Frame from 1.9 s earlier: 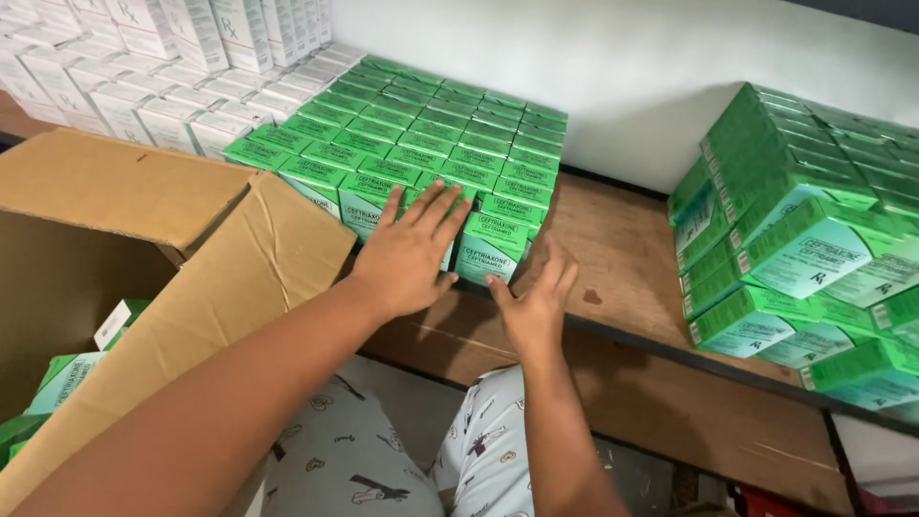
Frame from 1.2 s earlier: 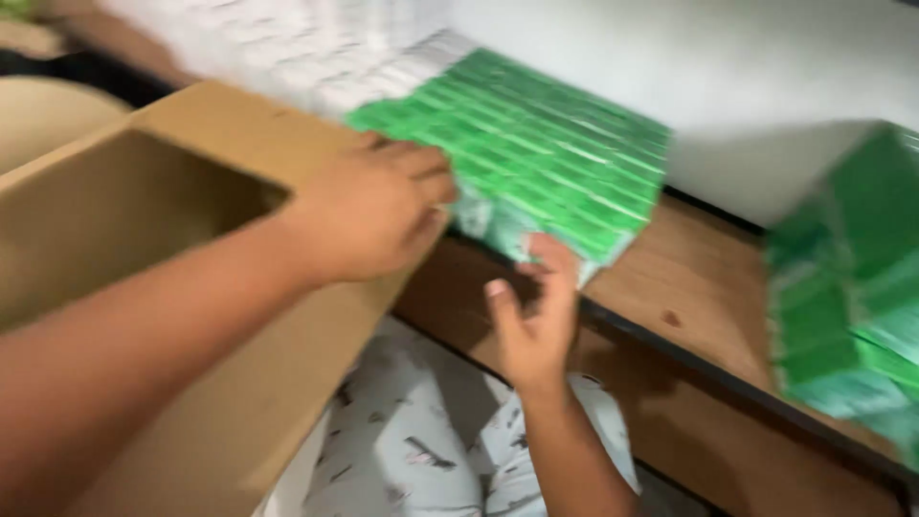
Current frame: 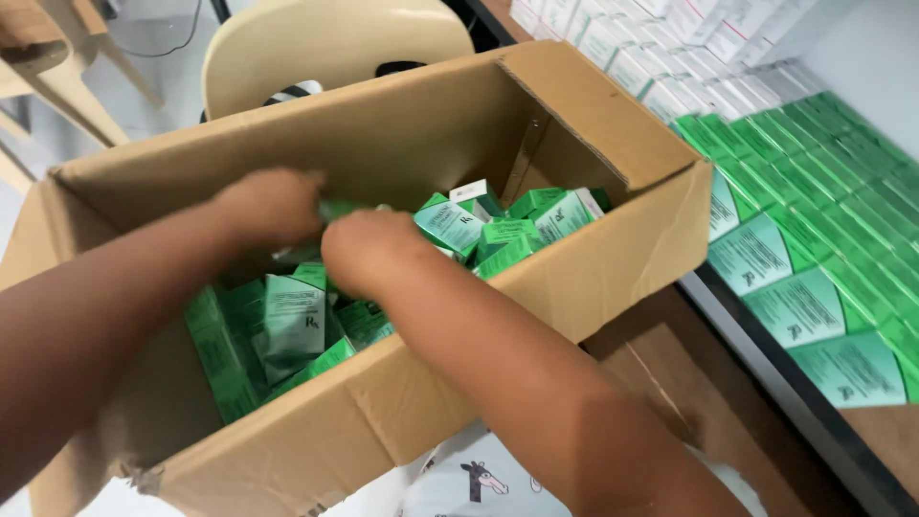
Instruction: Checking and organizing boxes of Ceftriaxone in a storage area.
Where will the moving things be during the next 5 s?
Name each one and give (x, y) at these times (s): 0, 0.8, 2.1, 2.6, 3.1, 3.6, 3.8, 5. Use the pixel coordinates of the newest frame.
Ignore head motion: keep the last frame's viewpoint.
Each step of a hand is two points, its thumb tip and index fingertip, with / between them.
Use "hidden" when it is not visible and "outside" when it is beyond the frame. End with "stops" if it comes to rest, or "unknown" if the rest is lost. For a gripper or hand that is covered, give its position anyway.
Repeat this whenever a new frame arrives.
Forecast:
green Ceftriaxone box: (330, 221) (782, 350) (774, 363) (762, 352) (741, 355) (718, 347) (720, 344) (724, 359)
plastic tray with vial and ampoule: hidden hidden hidden (789, 381) (781, 379) (774, 377) (794, 379) (825, 420)
folded white leaflet: hidden hidden hidden hidden hidden (744, 379) (762, 380) outside
left hand: (318, 227)/(311, 203) (743, 378)/(892, 295) (726, 392)/(853, 341) (738, 395)/(893, 354) (709, 376)/(829, 344) (700, 398)/(763, 312) (706, 392)/(771, 310) (703, 409)/(774, 326)
right hand: (358, 262)/(350, 244) (803, 355)/(834, 325) (790, 390)/(826, 348) (843, 404)/(848, 374) (753, 394)/(775, 381) (836, 407)/(822, 399) (848, 418)/(859, 396) outside

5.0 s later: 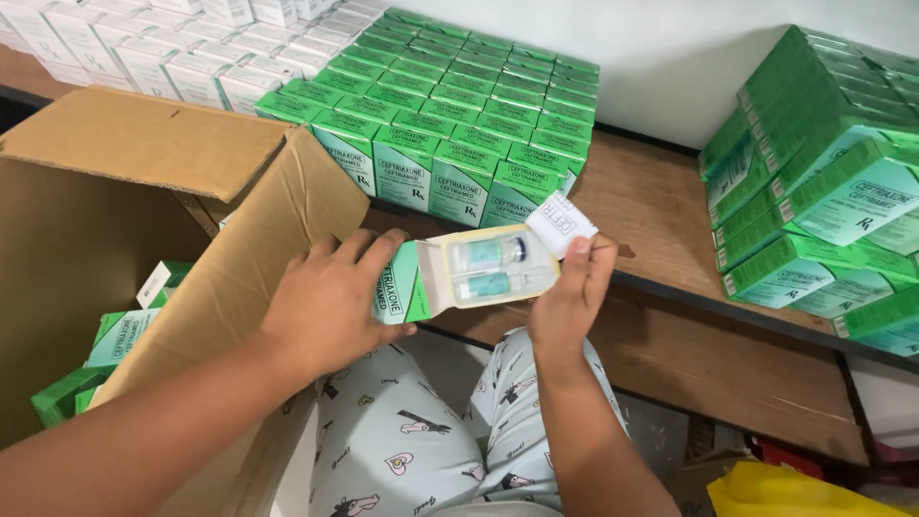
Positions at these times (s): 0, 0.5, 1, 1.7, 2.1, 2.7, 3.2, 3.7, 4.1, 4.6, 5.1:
green Ceftriaxone box: (388, 284) (389, 285) (387, 286) (388, 275) (391, 278) (397, 281) (398, 281) (509, 288) (644, 160) (618, 115) (617, 102)
plastic tray with vial and ampoule: (495, 267) (480, 277) (453, 280) (434, 258) (409, 260) hidden hidden hidden hidden hidden hidden
folded white leaflet: (561, 225) (534, 233) (483, 243) hidden hidden hidden hidden hidden hidden hidden hidden
left hand: (404, 334)/(400, 232) (409, 336)/(401, 229) (407, 333)/(399, 233) (417, 319)/(383, 219) (426, 323)/(390, 206) (425, 326)/(396, 219) (409, 330)/(385, 212) (463, 315)/(484, 266) (610, 172)/(641, 125) (593, 116)/(613, 95) (617, 96)/(620, 67)
right hand: (584, 244)/(569, 239) (560, 252)/(551, 246) (514, 251)/(509, 250) (474, 276)/(471, 241) (435, 302)/(472, 239) (440, 292)/(432, 268) (414, 310)/(410, 276) (532, 302)/(557, 236) (633, 182)/(665, 144) (612, 134)/(629, 99) (603, 147)/(642, 109)

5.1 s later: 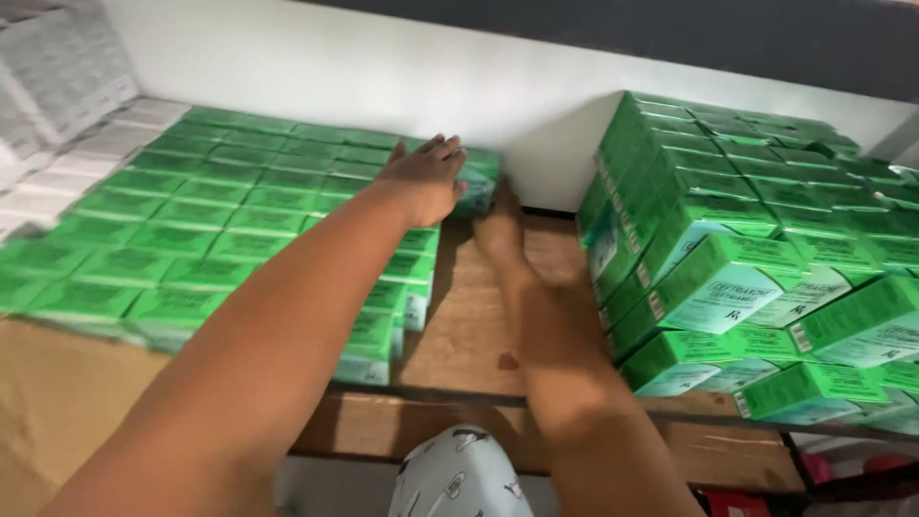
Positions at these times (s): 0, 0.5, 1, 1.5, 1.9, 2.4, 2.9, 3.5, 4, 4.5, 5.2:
green Ceftriaxone box: (477, 178) (470, 199) stops
green Ceftriaxone box: hidden hidden hidden hidden hidden outside (123, 472) outside outside outside outside
left hand: (461, 186)/(461, 152) outside outside outside outside outside outside/(25, 480) outside outside/(136, 513) outside outside/(114, 499)
right hand: (479, 218)/(508, 176) (53, 495)/outside outside outside outside outside outside/(215, 443) outside outside/(218, 508) outside (328, 485)/(306, 488)

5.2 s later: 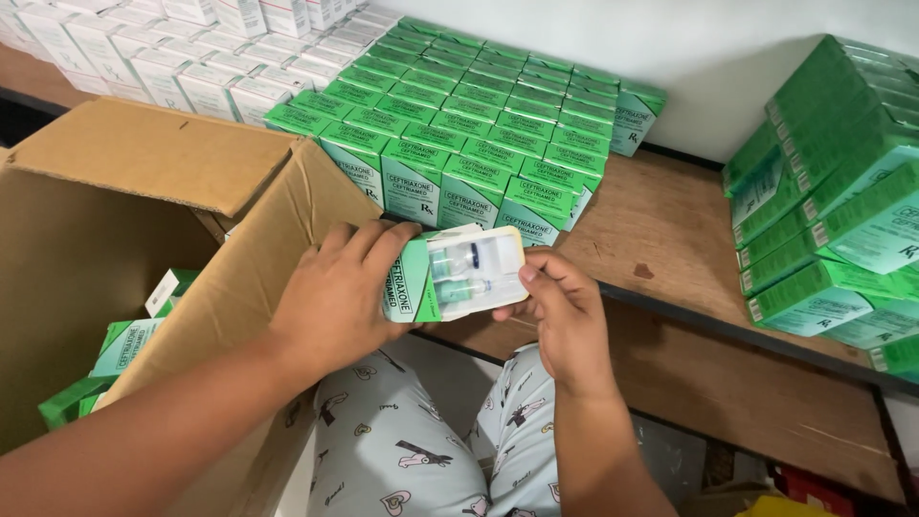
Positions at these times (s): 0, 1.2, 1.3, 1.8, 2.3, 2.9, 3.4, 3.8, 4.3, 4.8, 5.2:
green Ceftriaxone box: (401, 283) (402, 292) (401, 290) (422, 325) (414, 296) (407, 293) (408, 287) (418, 302) (412, 296) (416, 309) (417, 303)
plastic tray with vial and ampoule: (472, 273) (489, 274) (550, 258) (628, 243) (629, 247) (629, 247) (629, 247) (629, 247) (618, 255) (508, 306) (509, 303)
folded white leaflet: hidden hidden hidden hidden hidden hidden (628, 250) (629, 247) (639, 265) (537, 301) (533, 299)
left hand: (405, 322)/(408, 226) (412, 344)/(407, 244) (417, 344)/(400, 236) (421, 350)/(440, 263) (400, 336)/(428, 250) (414, 339)/(454, 289) (416, 334)/(415, 229) (425, 353)/(429, 246) (418, 348)/(421, 240) (419, 356)/(433, 248) (411, 354)/(431, 247)
right hand: (529, 268)/(511, 268) (546, 270)/(533, 269) (620, 265)/(604, 259) (675, 256)/(685, 269) (449, 314)/(433, 293) (418, 334)/(419, 312) (646, 257)/(658, 254) (653, 235)/(680, 233) (645, 251)/(660, 232) (529, 286)/(530, 269) (528, 287)/(529, 270)

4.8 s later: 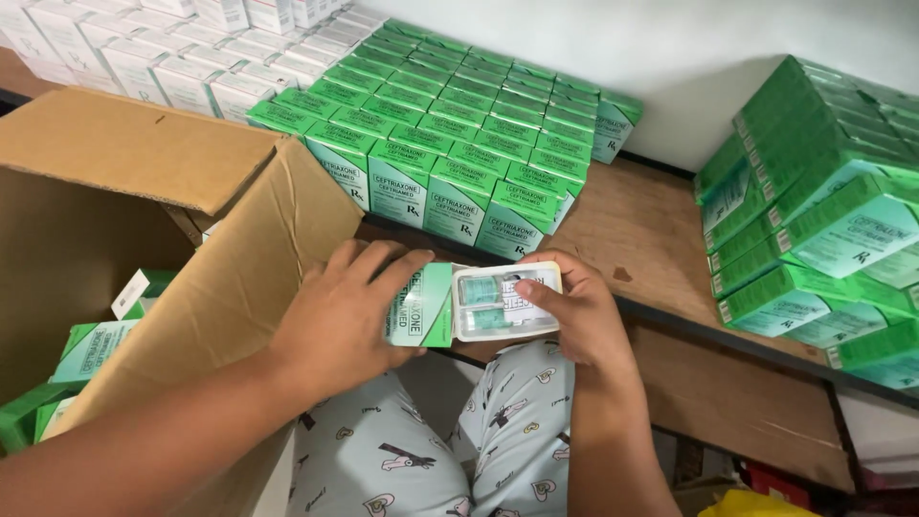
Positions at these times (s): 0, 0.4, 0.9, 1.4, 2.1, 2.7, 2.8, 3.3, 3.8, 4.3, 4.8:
green Ceftriaxone box: (411, 306) (412, 300) (405, 303) (415, 307) (413, 305) (414, 303) (419, 306) (410, 283) (419, 296) stops
plastic tray with vial and ampoule: (507, 302) (507, 299) (495, 306) (469, 308) (466, 308) (470, 306) (476, 306) hidden hidden hidden hidden
folded white leaflet: (528, 299) (524, 297) (508, 305) (470, 306) (472, 306) (476, 304) (479, 299) hidden hidden hidden hidden
left hand: (414, 353)/(429, 245) (405, 351)/(427, 244) (397, 351)/(425, 251) (413, 358)/(435, 255) (409, 355)/(426, 253) (417, 354)/(425, 250) (416, 355)/(429, 251) (421, 325)/(402, 229) (423, 335)/(425, 248) (411, 350)/(419, 256) (421, 347)/(404, 258)
right hand: (521, 284)/(521, 268) (520, 285)/(520, 269) (506, 292)/(511, 274) (480, 295)/(498, 263) (470, 310)/(477, 285) (457, 313)/(459, 289) (461, 303)/(459, 280) (459, 309)/(458, 277) (490, 299)/(483, 272) (459, 310)/(469, 250) (428, 336)/(434, 263)

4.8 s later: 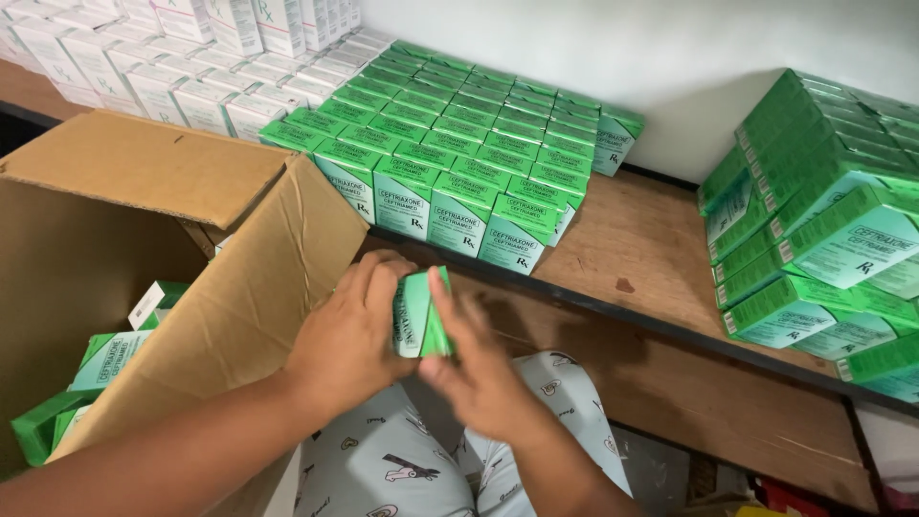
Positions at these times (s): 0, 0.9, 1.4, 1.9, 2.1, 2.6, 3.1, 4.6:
green Ceftriaxone box: (415, 314) (646, 142) (606, 154) stops
left hand: (421, 359)/(404, 272) (623, 154)/(646, 93) (586, 150)/(609, 121) (407, 156)/(389, 141) (38, 321)/(17, 313) (38, 471)/(45, 470) (152, 492)/(166, 478) (382, 370)/(393, 271)
right hand: (428, 348)/(433, 277) (657, 151)/(667, 121) (594, 190)/(611, 156) (464, 239)/(468, 203) (62, 427)/(17, 382) (37, 516)/(24, 503) outside/(77, 491) (463, 350)/(454, 275)

